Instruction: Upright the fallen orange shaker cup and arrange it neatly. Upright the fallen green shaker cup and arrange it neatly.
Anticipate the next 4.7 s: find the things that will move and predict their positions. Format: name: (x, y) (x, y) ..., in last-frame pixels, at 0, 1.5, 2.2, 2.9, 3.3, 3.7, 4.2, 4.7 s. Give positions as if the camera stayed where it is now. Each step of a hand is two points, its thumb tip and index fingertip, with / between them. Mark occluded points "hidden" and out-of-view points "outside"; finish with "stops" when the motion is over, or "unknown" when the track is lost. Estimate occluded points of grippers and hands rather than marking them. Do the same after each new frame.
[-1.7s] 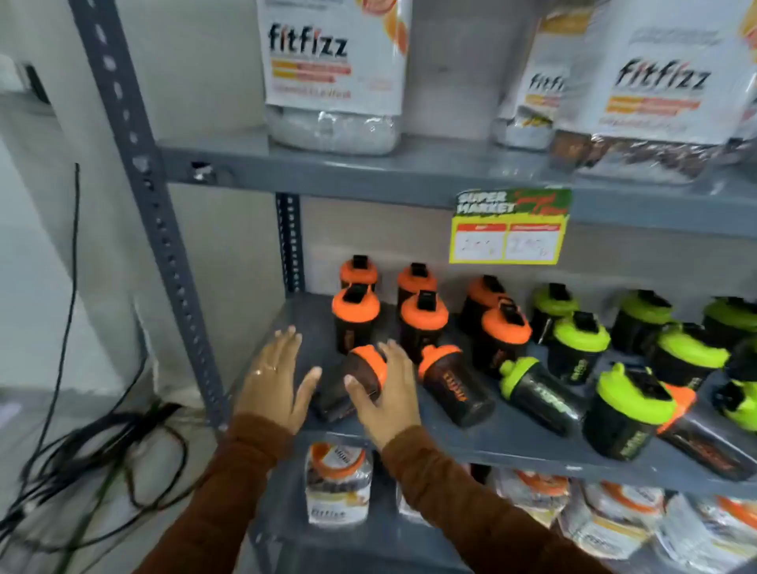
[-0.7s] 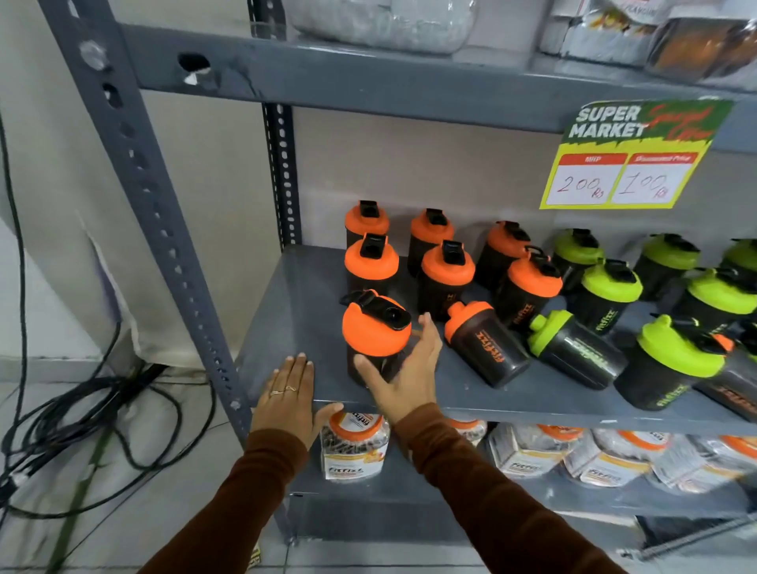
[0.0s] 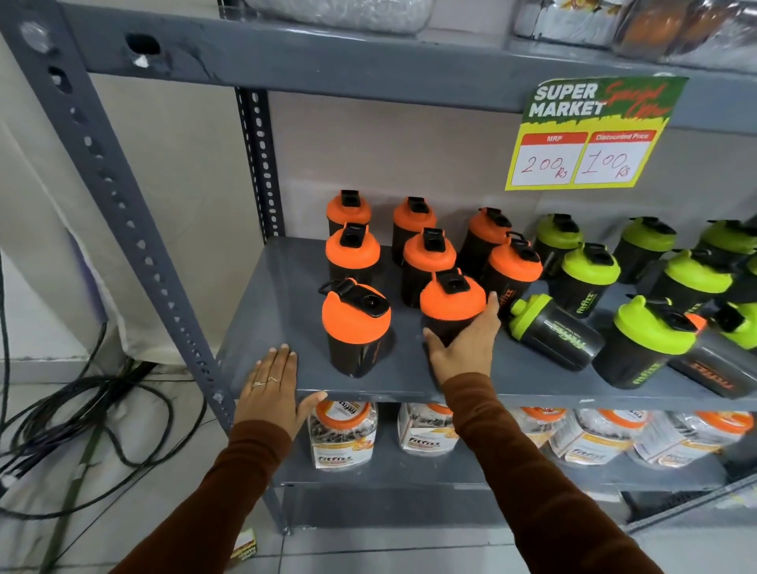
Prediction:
black shaker cup with orange lid and loop: (716, 359) (716, 359) (716, 359) (673, 352) (671, 347) (638, 302) (523, 324) (522, 328)
black shaker cup with green lid: (643, 343) outside outside outside stops
black shaker cup with green lid: (555, 333) (555, 333) (555, 333) (555, 333) (555, 333) (555, 333) (555, 333) (570, 330)
left hand: (320, 377)/(283, 377) (616, 391)/(539, 359) (670, 407)/(574, 351) (651, 398)/(575, 354) (619, 398)/(578, 353) (585, 401)/(508, 359) (514, 383)/(472, 398) (500, 412)/(475, 387)
right hand: (425, 334)/(487, 294) outside outside (690, 344)/(712, 302) (672, 362)/(712, 327) (629, 338)/(670, 292) (507, 360)/(543, 318) (588, 317)/(625, 315)

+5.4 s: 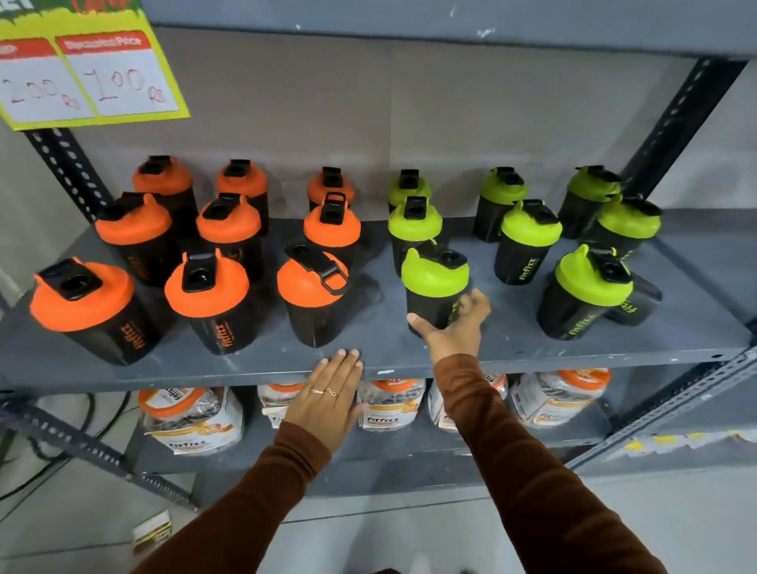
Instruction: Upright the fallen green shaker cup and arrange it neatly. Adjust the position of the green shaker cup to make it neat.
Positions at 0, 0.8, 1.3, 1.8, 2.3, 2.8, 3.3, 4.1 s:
black shaker cup with green lid: (584, 292) (584, 292) (584, 292) (582, 292) (566, 291) (566, 291) (567, 293) (565, 297)
black shaker cup with green lid: (638, 301) (612, 283) (650, 287) (660, 290) (653, 291) (660, 294) (661, 295) (667, 295)
left hand: (360, 394)/(348, 365) (567, 354)/(515, 330) (559, 355)/(527, 316) (608, 341)/(544, 295) (590, 328)/(540, 302) (595, 330)/(537, 301) (598, 334)/(540, 302) (593, 342)/(533, 292)
right hand: (408, 322)/(463, 294) (607, 326)/(630, 260) (645, 325)/(688, 290) (630, 326)/(685, 291) (637, 332)/(681, 293) (650, 338)/(687, 297) (655, 339)/(690, 299) (649, 331)/(729, 292)

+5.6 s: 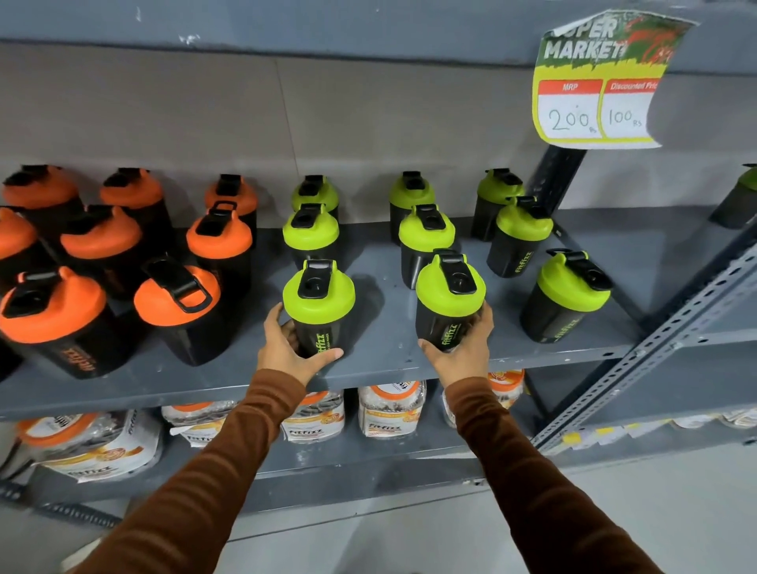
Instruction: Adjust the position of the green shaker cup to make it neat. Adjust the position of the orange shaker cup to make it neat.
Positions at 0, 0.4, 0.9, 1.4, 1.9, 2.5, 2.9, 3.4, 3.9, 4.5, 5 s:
black shaker cup with orange lid and loop: (184, 311) (184, 311) (184, 311) (184, 311) (196, 307) (176, 308) (170, 304) (203, 306) (203, 314) (205, 320) (206, 321)
left hand: (342, 352)/(289, 302) (342, 355)/(290, 306) (345, 359)/(289, 303) (149, 369)/(129, 367) (121, 347)/(24, 316) (119, 360)/(45, 314) (116, 363)/(55, 321) (118, 369)/(65, 323) (113, 375)/(80, 331) (106, 384)/(85, 349) (107, 384)/(83, 346)
right hand: (418, 343)/(473, 298) (419, 343)/(474, 297) (413, 349)/(481, 306) (202, 370)/(249, 310) (177, 353)/(246, 292) (185, 349)/(242, 298) (151, 346)/(231, 282) (173, 351)/(247, 298) (168, 364)/(234, 312) (182, 372)/(233, 327) (181, 376)/(233, 327)

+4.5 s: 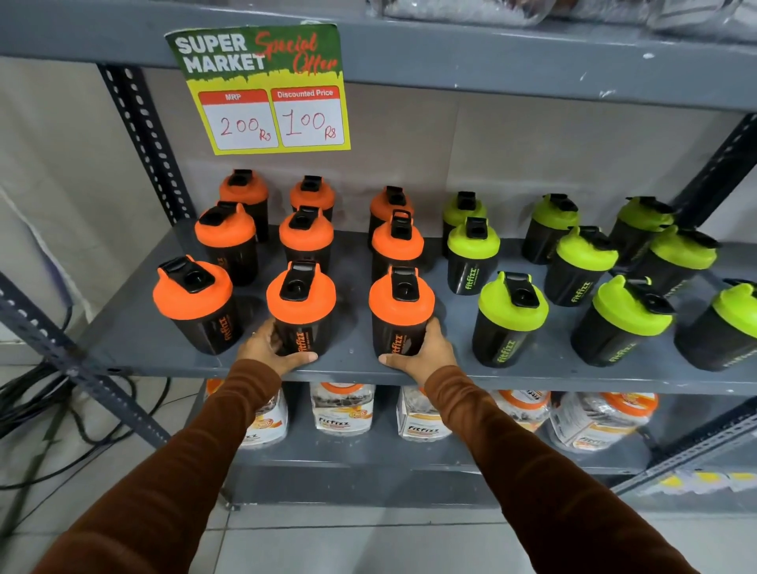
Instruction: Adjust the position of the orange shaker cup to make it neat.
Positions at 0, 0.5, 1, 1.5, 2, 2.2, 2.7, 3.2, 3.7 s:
left hand: (316, 358)/(292, 326) (317, 358)/(292, 323) (247, 338)/(204, 340) (220, 337)/(172, 294) (224, 345)/(185, 296) (220, 350)/(184, 298) (210, 357)/(183, 306) stops
right hand: (381, 355)/(414, 322) (379, 359)/(414, 321) (296, 383)/(321, 350) (279, 343)/(335, 297) (271, 347)/(323, 311) (269, 354)/(324, 307) (274, 359)/(320, 316) stops

